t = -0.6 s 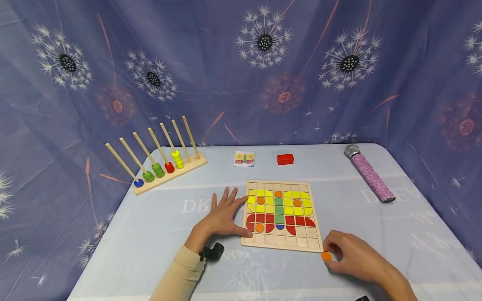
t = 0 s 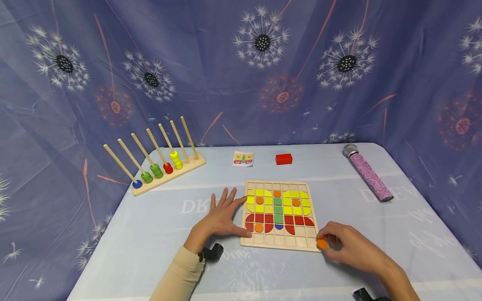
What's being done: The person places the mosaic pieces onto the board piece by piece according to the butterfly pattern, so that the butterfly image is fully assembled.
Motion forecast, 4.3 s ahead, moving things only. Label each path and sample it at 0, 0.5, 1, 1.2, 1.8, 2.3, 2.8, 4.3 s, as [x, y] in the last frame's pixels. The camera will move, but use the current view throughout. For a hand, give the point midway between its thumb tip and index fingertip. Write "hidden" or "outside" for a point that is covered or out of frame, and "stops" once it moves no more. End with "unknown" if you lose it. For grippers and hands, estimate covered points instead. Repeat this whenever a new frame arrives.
orange round mosaic piece: [322, 244] [312, 238] [304, 234] [300, 231] stops
right hand: [323, 249] [312, 244] [303, 238] [301, 235] [304, 234] [334, 236] [361, 246] unknown

